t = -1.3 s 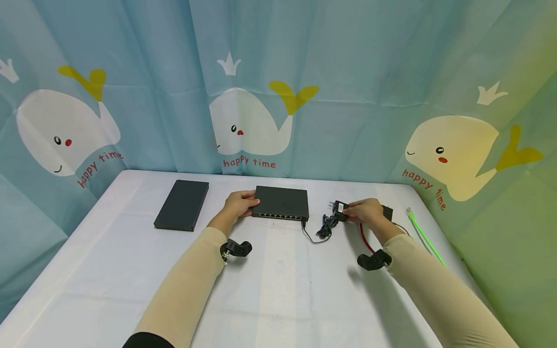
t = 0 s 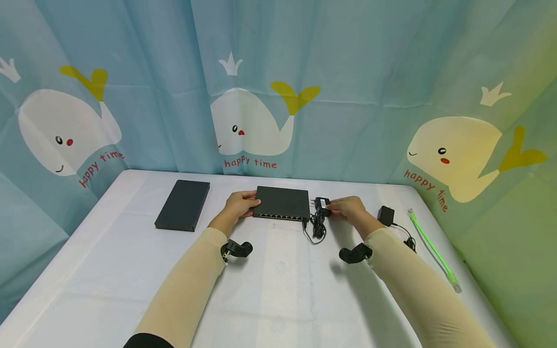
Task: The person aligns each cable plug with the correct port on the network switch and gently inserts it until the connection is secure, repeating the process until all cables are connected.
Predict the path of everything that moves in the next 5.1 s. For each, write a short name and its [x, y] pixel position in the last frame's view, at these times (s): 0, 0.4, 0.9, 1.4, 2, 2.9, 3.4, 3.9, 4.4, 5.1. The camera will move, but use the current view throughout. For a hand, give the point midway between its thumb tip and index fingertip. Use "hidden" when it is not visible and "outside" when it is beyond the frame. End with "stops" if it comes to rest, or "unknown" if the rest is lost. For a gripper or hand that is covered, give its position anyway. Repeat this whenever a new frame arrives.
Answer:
short red ethernet cable: [366, 241] [366, 241] [366, 241] [366, 241] [366, 241] [366, 241] [364, 245] [359, 258] [352, 266] [325, 276]
right hand: [340, 206] [343, 204] [370, 200] [376, 207] [376, 213] [374, 211] [367, 213] [358, 221] [350, 226] [324, 231]

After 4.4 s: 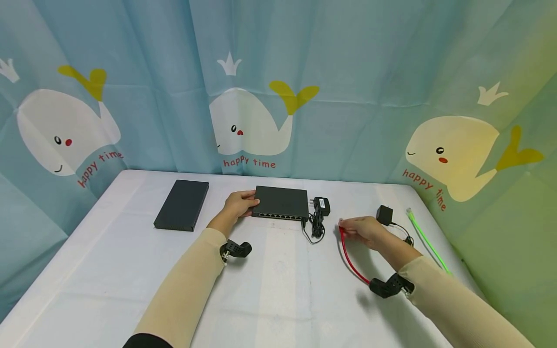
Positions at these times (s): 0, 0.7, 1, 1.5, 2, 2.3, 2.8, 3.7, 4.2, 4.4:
short red ethernet cable: [351, 265] [324, 275] [304, 273] [287, 268] [282, 264] [281, 262] stops
right hand: [349, 225] [322, 231] [303, 231] [289, 230] [285, 225] stops

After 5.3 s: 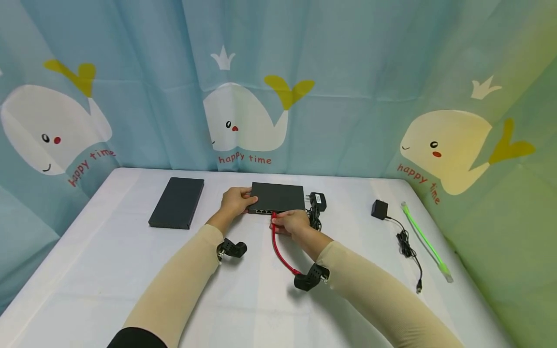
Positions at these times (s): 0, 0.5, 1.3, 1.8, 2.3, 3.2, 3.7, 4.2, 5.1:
right hand: [283, 219] [284, 220] [313, 190] [337, 188] [335, 197] [330, 198] stops

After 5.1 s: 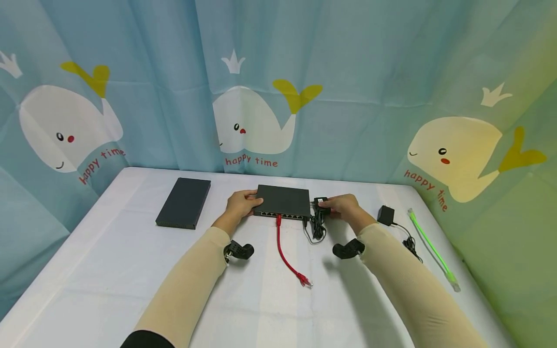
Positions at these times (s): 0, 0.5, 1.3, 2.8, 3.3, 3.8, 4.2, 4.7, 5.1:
black power adapter with white label and bundled cord: [321, 207] [322, 204] [317, 192] [301, 193] [301, 192] [301, 193] [301, 193] [299, 193] [292, 192]
left hand: [271, 195] [271, 195] [271, 195] [271, 194] [271, 194] [271, 195] [271, 195] [268, 196] [259, 195]
right hand: [334, 203] [336, 199] [328, 188] [316, 190] [317, 191] [324, 191] [318, 204] [317, 205] [308, 205]

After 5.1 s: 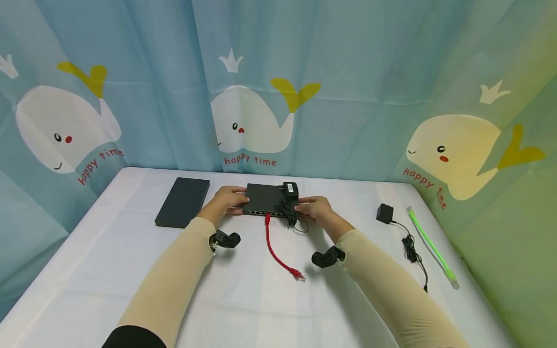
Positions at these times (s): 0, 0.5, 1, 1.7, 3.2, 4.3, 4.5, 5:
black network switch with row of ports: [272, 199] [261, 198] [254, 197] [250, 196] [249, 197] [249, 197] [249, 197] [239, 195]
black power adapter with white label and bundled cord: [291, 191] [280, 190] [273, 189] [270, 189] [270, 189] [270, 189] [269, 189] [260, 186]
short red ethernet cable: [272, 251] [260, 249] [252, 248] [248, 247] [248, 248] [248, 248] [248, 247] [237, 246]
flat dark gray switch box: [183, 202] [183, 202] [183, 202] [183, 202] [182, 208] [176, 250] stops
left hand: [258, 195] [248, 193] [240, 192] [236, 191] [179, 202] [171, 243] stops
right hand: [308, 204] [297, 203] [290, 202] [285, 202] [285, 201] [285, 201] [285, 201] [274, 199]

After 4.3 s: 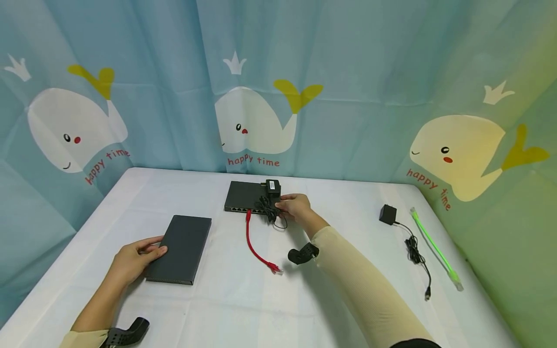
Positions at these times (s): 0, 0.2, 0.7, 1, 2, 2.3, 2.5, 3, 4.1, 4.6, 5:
black network switch with row of ports: [252, 197] [252, 197] [242, 195] [235, 194] [224, 193] stops
black power adapter with white label and bundled cord: [273, 189] [272, 189] [263, 187] [256, 185] [244, 184] stops
short red ethernet cable: [251, 247] [250, 247] [240, 245] [233, 245] [220, 242] [217, 242] [215, 237] stops
right hand: [288, 202] [287, 201] [277, 199] [271, 199] [259, 198] [257, 198] [257, 198] [259, 196] [208, 251] stops

